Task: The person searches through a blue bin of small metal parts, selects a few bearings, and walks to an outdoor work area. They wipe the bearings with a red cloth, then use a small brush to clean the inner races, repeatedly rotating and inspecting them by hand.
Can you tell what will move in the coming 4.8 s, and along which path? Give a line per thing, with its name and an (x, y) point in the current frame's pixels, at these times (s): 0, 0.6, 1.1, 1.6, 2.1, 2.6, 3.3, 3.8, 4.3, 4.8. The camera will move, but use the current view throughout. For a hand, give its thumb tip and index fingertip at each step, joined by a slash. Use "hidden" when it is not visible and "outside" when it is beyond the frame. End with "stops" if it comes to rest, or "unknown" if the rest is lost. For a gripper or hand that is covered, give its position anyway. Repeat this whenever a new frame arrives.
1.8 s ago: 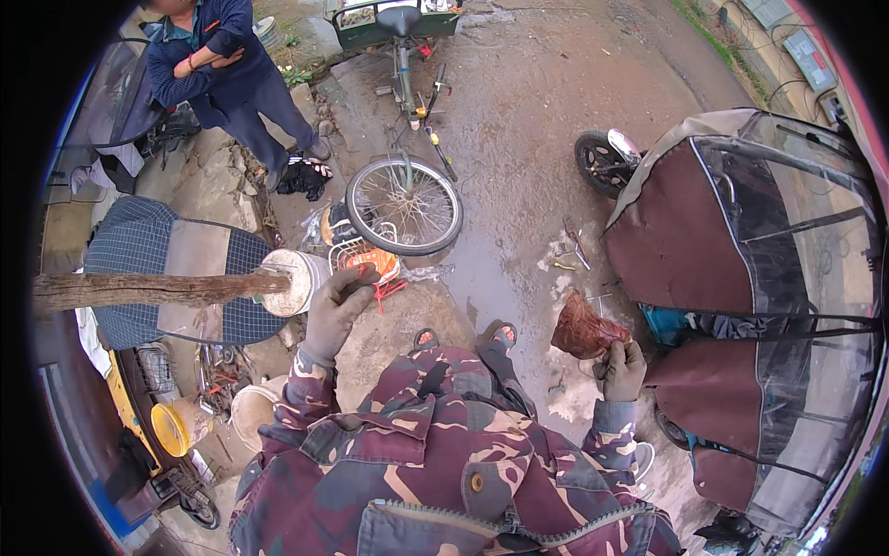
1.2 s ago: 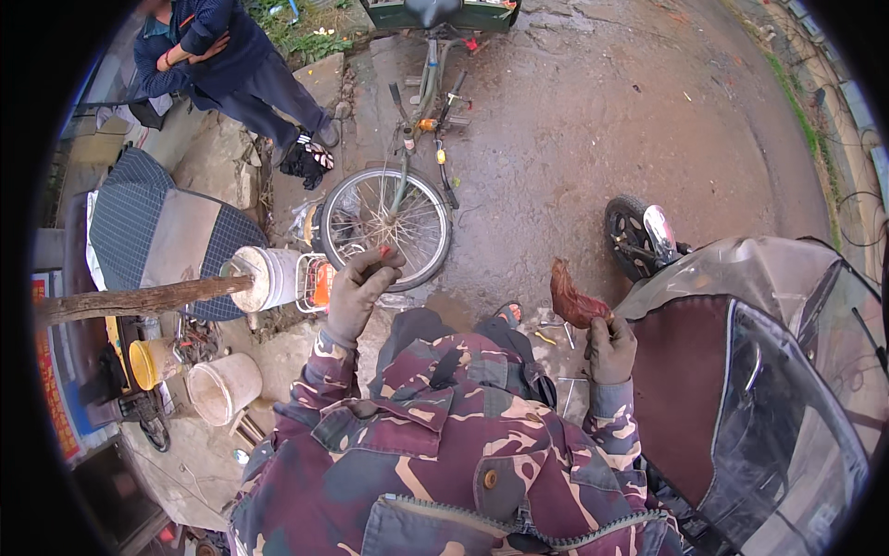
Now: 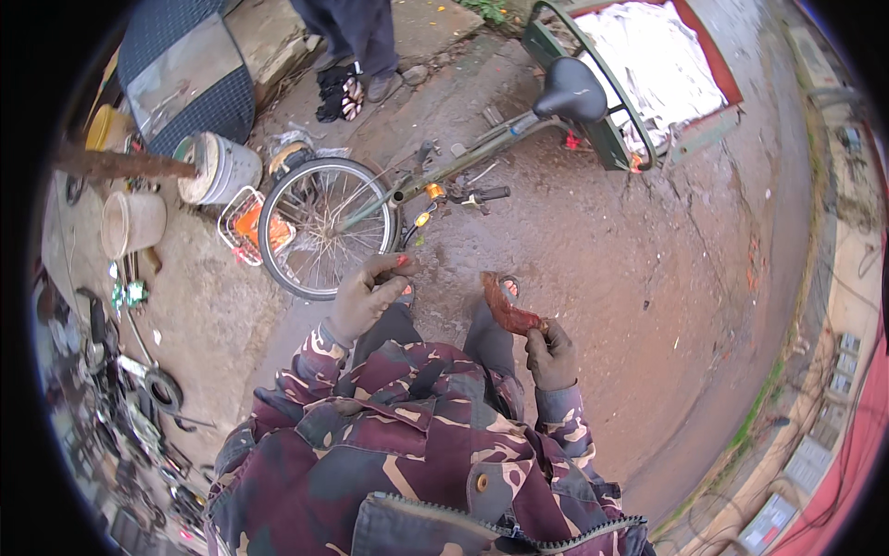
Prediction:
crumpled red plastic bag: (508, 310) (478, 277) (381, 280) (360, 249) stops
left hand: (401, 284)/(404, 260) (444, 319)/(431, 309) (387, 296)/(376, 290) (374, 286)/(362, 281) (379, 265)/(368, 258) (389, 261)/(374, 254) (384, 257)/(373, 252) (388, 258)/(379, 250) (395, 259)/(379, 246) (398, 259)/(382, 242)
right hand: (530, 331)/(527, 333) (490, 279)/(492, 275) (389, 273)/(394, 273) (358, 226)/(361, 231) (392, 246)/(376, 243) (389, 241)/(378, 249) (396, 248)/(381, 248) (388, 242)/(387, 253) (390, 232)/(387, 242) (388, 231)/(390, 241)

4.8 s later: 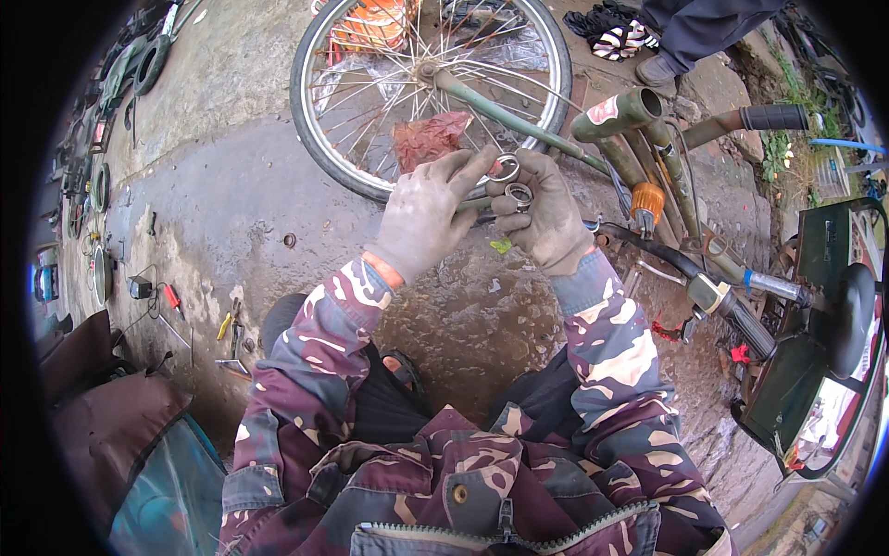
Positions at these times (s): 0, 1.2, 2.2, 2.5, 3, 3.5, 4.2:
left hand: (469, 211)/(490, 150) (490, 215)/(493, 180) (483, 208)/(498, 170) (486, 212)/(508, 187) (487, 212)/(515, 191) (492, 214)/(489, 136) (481, 217)/(476, 129)
right hand: (521, 151)/(500, 168) (519, 164)/(503, 172) (518, 174)/(498, 157) (511, 175)/(499, 156) (531, 172)/(507, 162) (516, 178)/(485, 163) (525, 175)/(500, 155)

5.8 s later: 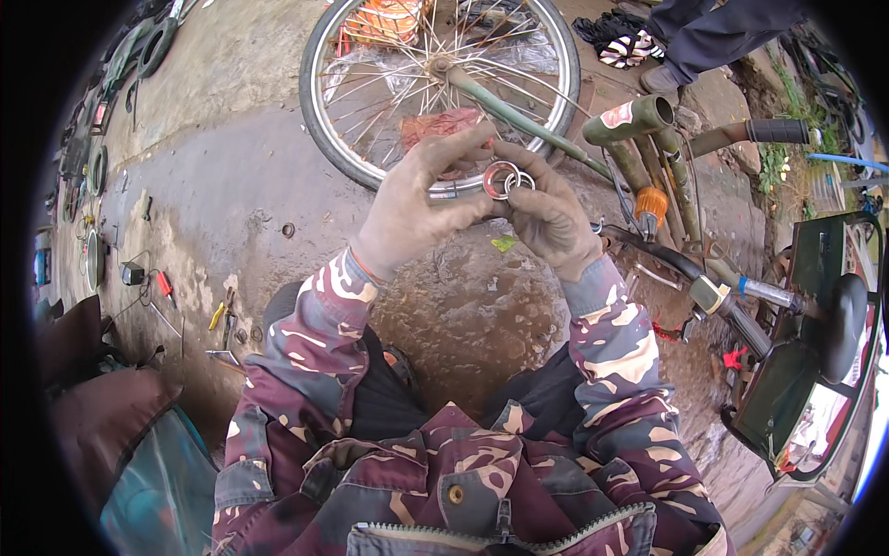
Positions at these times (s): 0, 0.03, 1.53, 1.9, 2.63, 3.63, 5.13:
silver bearing cup: (501, 181) (498, 181) (523, 172) (527, 163) (513, 166) (525, 167) (495, 188)
silver threaded race ring: (520, 185) (516, 187) (537, 195) (542, 187) (534, 190) (543, 191) (513, 208)
left hand: (482, 199)/(481, 131) (487, 205)/(486, 131) (492, 231)/(505, 166) (494, 235)/(512, 189) (497, 216)/(522, 200) (491, 225)/(504, 179) (493, 211)/(513, 138)
right hand: (521, 193)/(499, 150) (517, 194)/(496, 150) (537, 159)/(521, 165) (542, 157)/(525, 161) (529, 165)/(514, 158) (541, 159)/(524, 159) (523, 176)/(490, 165)

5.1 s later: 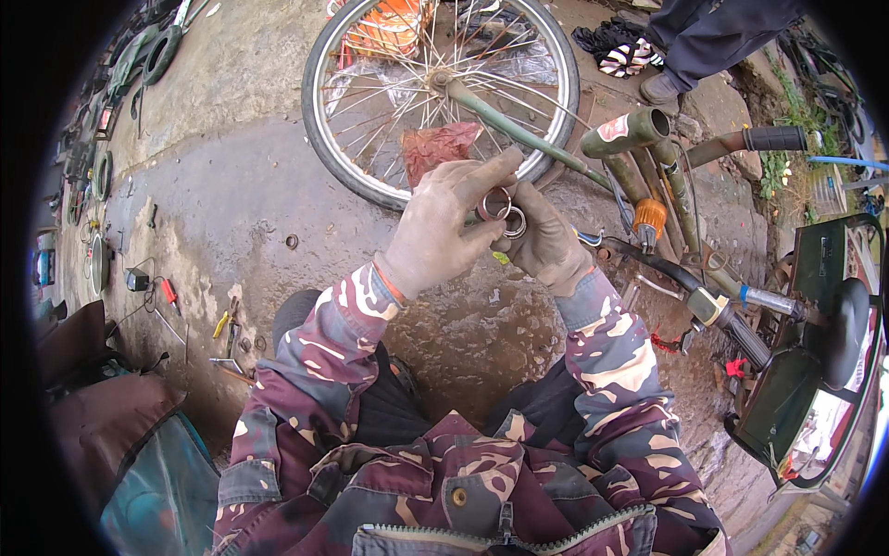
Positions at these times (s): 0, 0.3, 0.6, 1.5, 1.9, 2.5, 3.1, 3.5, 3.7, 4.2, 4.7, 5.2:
silver bearing cup: (495, 203) (502, 214) (525, 191) (519, 188) (537, 181) (514, 199) (516, 198) (505, 213) (515, 201) (524, 195) (527, 193) (533, 188)
silver threaded race ring: (513, 222) (518, 229) (539, 212) hidden hidden hidden hidden (523, 227) (526, 225) (534, 220) (541, 215) (546, 211)
left hand: (492, 226)/(512, 154) (503, 242)/(521, 164) (510, 261)/(520, 181) (510, 245)/(519, 195) (489, 230)/(510, 182) (513, 238)/(507, 172) (510, 247)/(510, 179) (511, 233)/(503, 171) (515, 245)/(510, 177) (519, 261)/(527, 198) (514, 248)/(520, 186) (496, 233)/(515, 178)
right hand: (522, 191)/(490, 180) (522, 198)/(492, 193) (550, 187)/(515, 178) (539, 193)/(517, 175) (563, 166)/(535, 174) (530, 176)/(507, 185) (528, 174)/(511, 192) (522, 190)/(504, 201) (531, 179)/(513, 195) (540, 177)/(521, 191) (546, 181)/(523, 184) (550, 177)/(529, 182)

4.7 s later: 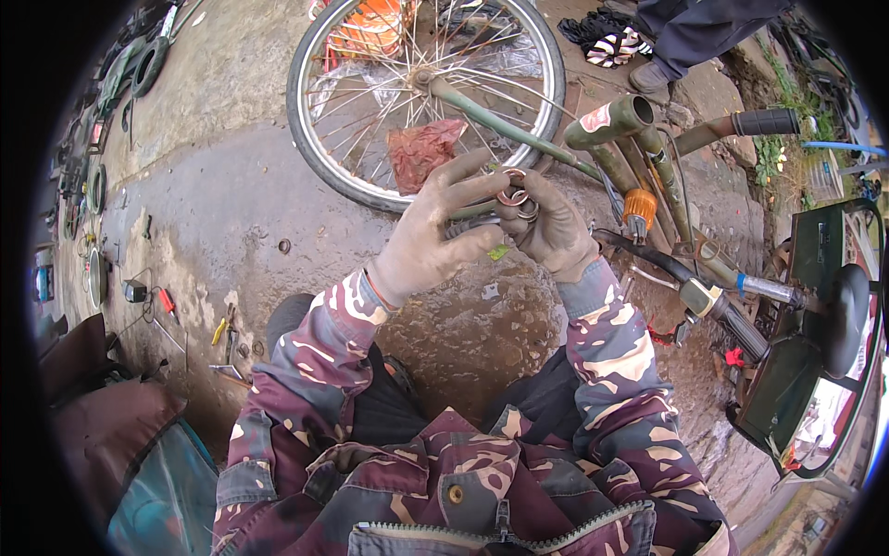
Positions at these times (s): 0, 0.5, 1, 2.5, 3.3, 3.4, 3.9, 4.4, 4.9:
silver bearing cup: (513, 188) (518, 182) (514, 181) (504, 176) (513, 176) (513, 177) (500, 186) (490, 191) (486, 197)
silver threaded race ring: (528, 208) (532, 205) (526, 205) (511, 211) (498, 211) (485, 199) (453, 174) (459, 183) (475, 192)
left hand: (499, 244)/(503, 181) (482, 229)/(499, 173) (491, 240)/(494, 177) (496, 224)/(504, 209) (493, 227)/(489, 216) (483, 220)/(478, 209) (441, 169)/(456, 168) (450, 176)/(458, 175) (461, 184)/(466, 179)
right hand: (532, 174)/(509, 178) (535, 170)/(514, 176) (532, 166)/(512, 176) (524, 165)/(503, 164) (536, 166)/(510, 168) (535, 167)/(509, 168) (525, 173)/(497, 176) (510, 179)/(485, 182) (506, 181)/(481, 188)

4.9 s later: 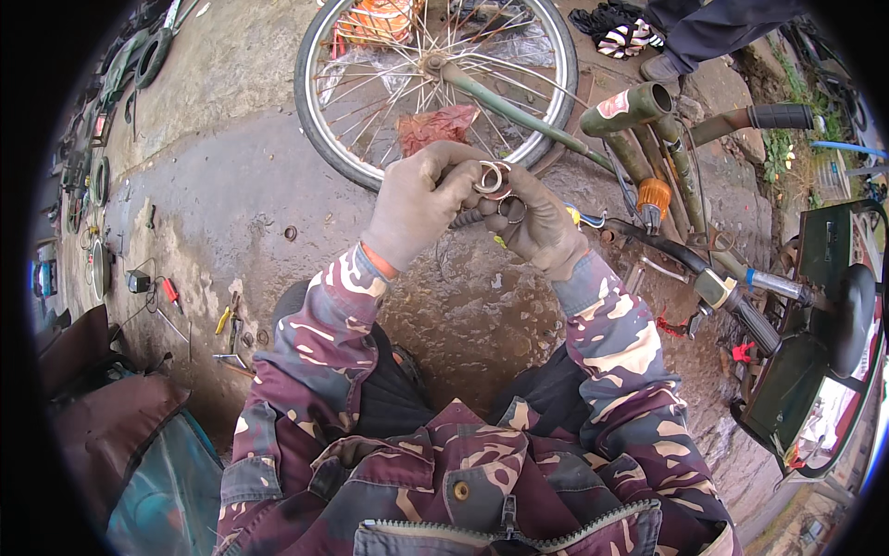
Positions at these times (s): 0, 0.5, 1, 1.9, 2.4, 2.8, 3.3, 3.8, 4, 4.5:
silver bearing cup: (497, 182) (525, 156) (520, 156) (512, 163) (486, 176) (474, 176) (478, 185) (477, 191) (475, 195) (475, 187)
silver threaded race ring: (486, 177) (494, 197) (485, 217) (476, 217) (441, 178) (446, 179) (441, 195) (445, 205) stops
thin ball bearing retainer ring: (511, 210) (520, 191) (520, 191) (498, 206) (479, 182) (470, 179) (478, 187) (477, 193) (475, 197) (475, 188)
left hand: (472, 168)/(477, 163) (482, 185)/(500, 194) (513, 221)/(510, 203) (494, 225)/(495, 204) (475, 176)/(466, 172) (469, 174)/(462, 166) (466, 172)/(460, 169) (467, 182)/(460, 190) (470, 183)/(462, 189) (467, 177)/(457, 183)
right hand: (518, 166)/(492, 173) (551, 151)/(520, 148) (543, 151)/(515, 150) (537, 157)/(515, 156) (507, 176)/(487, 170) (483, 185)/(468, 172) (481, 191)/(474, 174) (481, 192)/(471, 181) (482, 195)/(475, 186) (488, 183)/(475, 177)

